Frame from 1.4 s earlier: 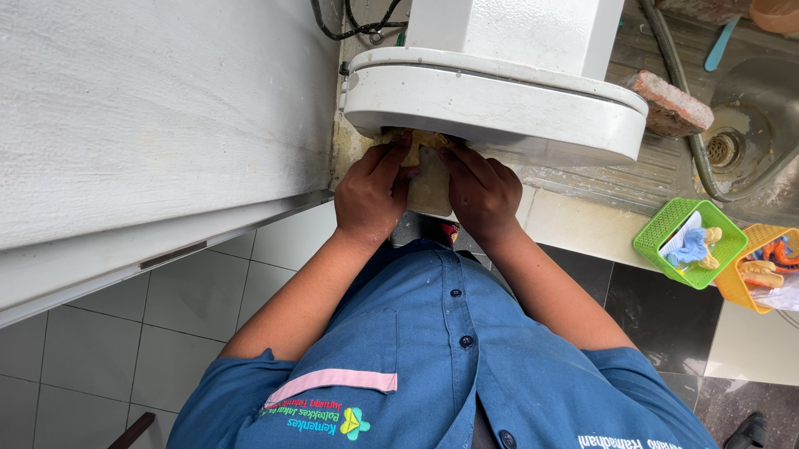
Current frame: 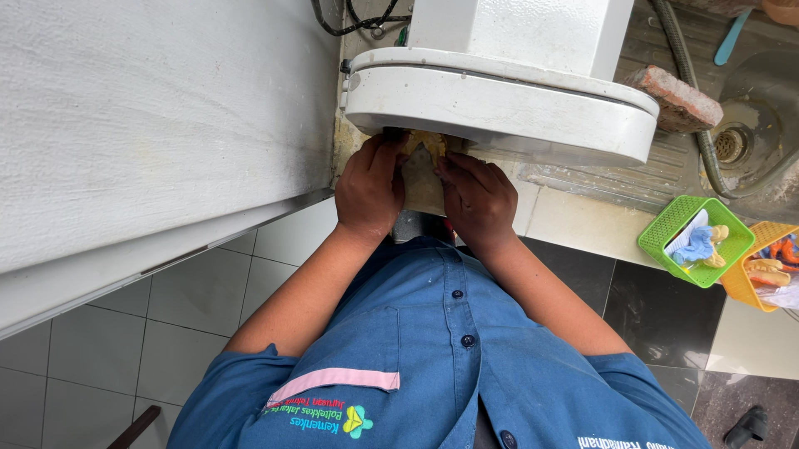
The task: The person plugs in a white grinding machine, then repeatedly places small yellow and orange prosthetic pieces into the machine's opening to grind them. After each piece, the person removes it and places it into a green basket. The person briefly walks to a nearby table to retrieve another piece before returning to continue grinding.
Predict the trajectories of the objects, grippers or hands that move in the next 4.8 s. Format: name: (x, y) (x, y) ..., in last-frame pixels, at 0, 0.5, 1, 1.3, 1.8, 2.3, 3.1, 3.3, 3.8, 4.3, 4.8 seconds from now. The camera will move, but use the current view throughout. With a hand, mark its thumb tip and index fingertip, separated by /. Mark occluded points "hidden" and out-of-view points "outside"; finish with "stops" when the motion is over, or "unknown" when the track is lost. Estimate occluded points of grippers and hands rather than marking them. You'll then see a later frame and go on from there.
left hand: (393, 162)/(403, 138) (393, 159)/(406, 140) (396, 153)/(408, 138) (418, 159)/(412, 139) (423, 153)/(416, 138) (415, 180)/(416, 153) (421, 183)/(419, 158) (410, 181)/(422, 156) (408, 177)/(422, 159) (405, 176)/(416, 158) (400, 175)/(414, 157)
right hand: (443, 172)/(442, 166) (433, 177)/(434, 169) (434, 181)/(429, 173) (434, 182)/(426, 173) (432, 183)/(428, 175) (426, 181)/(427, 176) (437, 174)/(431, 163) (432, 167)/(441, 151) (431, 165)/(438, 152) (425, 167)/(435, 156) (424, 170)/(434, 160)

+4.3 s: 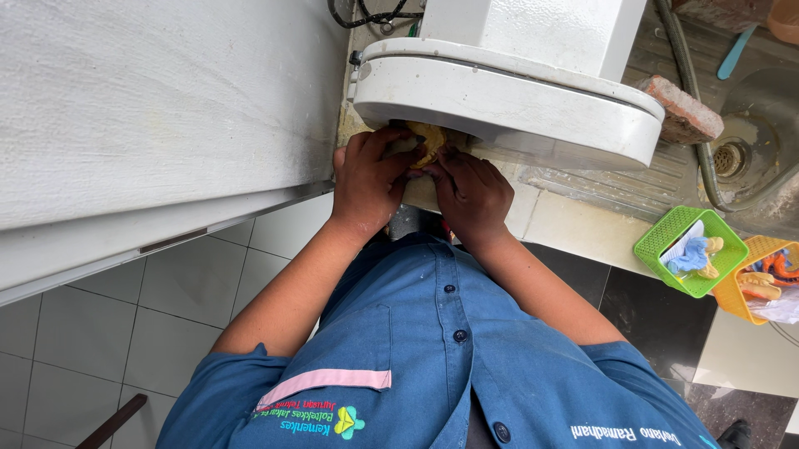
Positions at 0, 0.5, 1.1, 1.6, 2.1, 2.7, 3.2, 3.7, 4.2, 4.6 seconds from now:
yellow dental cast: (429, 140) (429, 141) (432, 145) (432, 143) (444, 178) (431, 142) (438, 164) (438, 159) (436, 142) (430, 132)
left hand: (408, 172)/(421, 154) (404, 170)/(418, 152) (400, 169)/(414, 158) (406, 167)/(419, 161) (407, 188)/(420, 180) (412, 151)/(403, 127) (420, 173)/(415, 154) (418, 169)/(419, 153) (422, 156)/(412, 143) (418, 143)/(409, 140)
right hand: (430, 163)/(440, 152) (428, 166)/(439, 156) (433, 170)/(450, 145) (439, 167)/(449, 147) (452, 191)/(467, 161) (445, 160)/(459, 139) (442, 170)/(449, 160) (439, 178)/(467, 166) (445, 155)/(456, 156) (445, 148)/(451, 146)

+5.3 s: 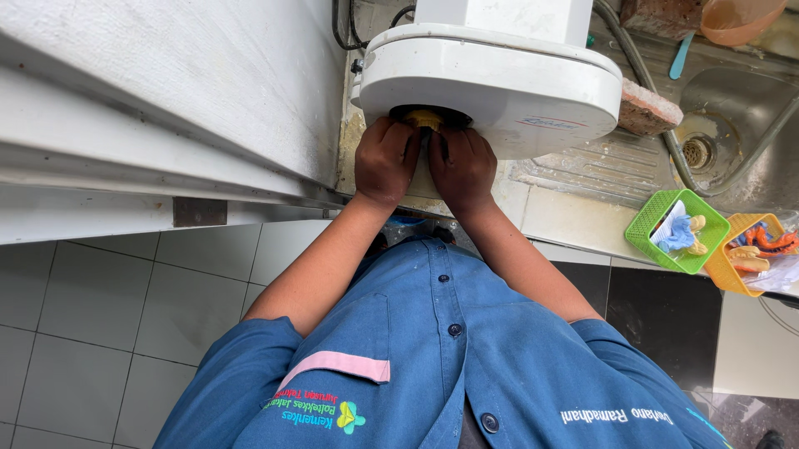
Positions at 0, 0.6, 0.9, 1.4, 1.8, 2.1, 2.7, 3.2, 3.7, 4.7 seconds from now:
yellow dental cast: (423, 120) (425, 119) (424, 119) (425, 117) (426, 117) (427, 115) (433, 132) (570, 207) (746, 223) (494, 188)
left hand: (415, 132)/(411, 133) (415, 131)/(411, 134) (414, 132)/(412, 132) (415, 132)/(412, 132) (416, 130)/(412, 130) (417, 128)/(414, 128) (416, 145)/(412, 146) (557, 210)/(567, 187) (738, 256)/(740, 221) (476, 191)/(470, 164)
right hand: (436, 134)/(441, 132) (437, 133)/(442, 132) (437, 132)/(441, 131) (437, 130)/(441, 130) (437, 128)/(441, 131) (438, 128)/(443, 134) (449, 148)/(455, 149) (576, 212)/(600, 205) (734, 227)/(745, 202) (512, 195)/(506, 180)

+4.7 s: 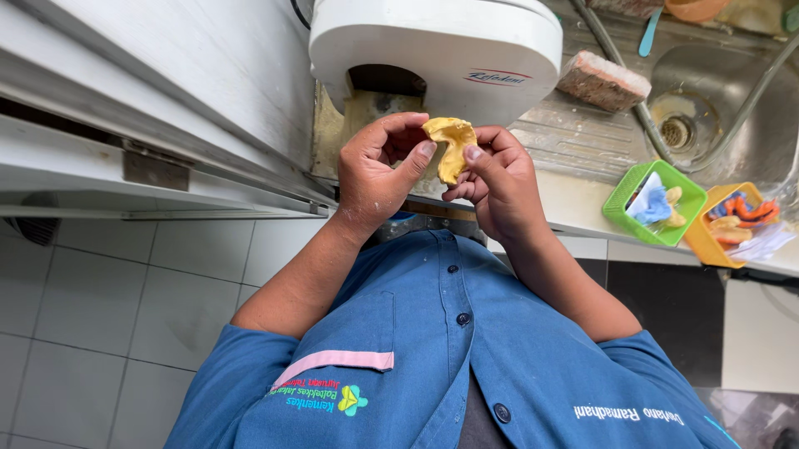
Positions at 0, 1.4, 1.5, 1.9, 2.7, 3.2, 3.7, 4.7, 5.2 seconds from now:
yellow dental cast: (451, 145) (381, 115) (380, 112) (383, 102) (387, 99) (388, 100) (385, 100) (377, 109) (377, 84)
left hand: (431, 146)/(425, 120) (370, 123)/(361, 107) (367, 119)/(359, 104) (366, 102)/(370, 98) (364, 94)/(367, 98) (365, 95)/(367, 99) (360, 96)/(365, 98) (365, 128)/(355, 109) (363, 100)/(359, 86)
right hand: (469, 150)/(464, 139) (395, 125)/(407, 118) (393, 125)/(403, 114) (391, 121)/(389, 112) (390, 115)/(387, 109) (390, 116)/(388, 111) (389, 113)/(386, 107) (396, 120)/(397, 94) (394, 95)/(395, 91)

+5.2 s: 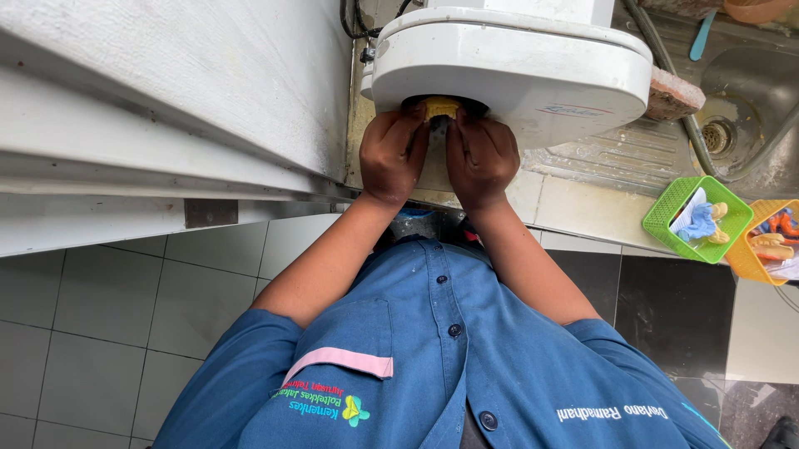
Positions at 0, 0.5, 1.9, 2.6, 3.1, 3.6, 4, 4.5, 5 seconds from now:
yellow dental cast: (439, 107) (441, 105) (444, 103) (442, 102) (462, 165) (596, 232) (693, 248) outside (774, 234)
left hand: (421, 122)/(420, 110) (420, 116)/(424, 106) (416, 115)/(424, 105) (413, 114)/(424, 105) (438, 167)/(440, 178) (565, 224)/(600, 213) (699, 254)/(686, 239) (692, 219)/(681, 208) (648, 208)/(639, 199)
right hand: (456, 119)/(460, 116) (453, 114)/(455, 116) (454, 113)/(456, 115) (453, 112)/(456, 111) (475, 169)/(485, 180) (598, 234)/(637, 229) (687, 264)/(678, 247) outside (760, 234)/(785, 225)

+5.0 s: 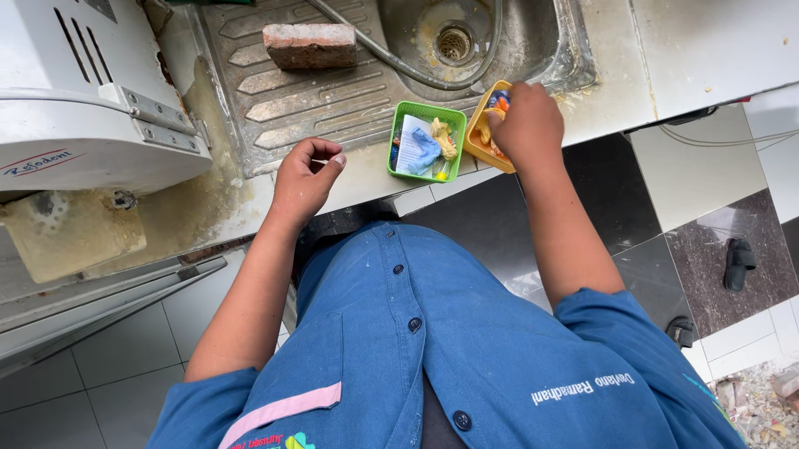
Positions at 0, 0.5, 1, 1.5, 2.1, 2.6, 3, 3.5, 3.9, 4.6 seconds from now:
pale yellow dental cast with orange patch: (443, 137) (442, 135) (402, 136) (266, 192) (79, 226) (41, 215) (48, 209) (45, 209) stops
left hand: (343, 158)/(337, 152) (333, 159)/(329, 154) (381, 137)/(399, 124) (232, 189)/(259, 166) (61, 227)/(44, 220) (66, 246)/(42, 223) (76, 234)/(48, 219) (72, 227)/(43, 211) stops
right hand: (484, 122)/(501, 102) (451, 155)/(451, 139) (427, 159)/(417, 152) (286, 205)/(268, 174) (93, 233)/(103, 211) (74, 233)/(62, 203) (79, 222)/(59, 200) (69, 219)/(56, 201) (66, 219)/(58, 203) (66, 217)/(51, 201)

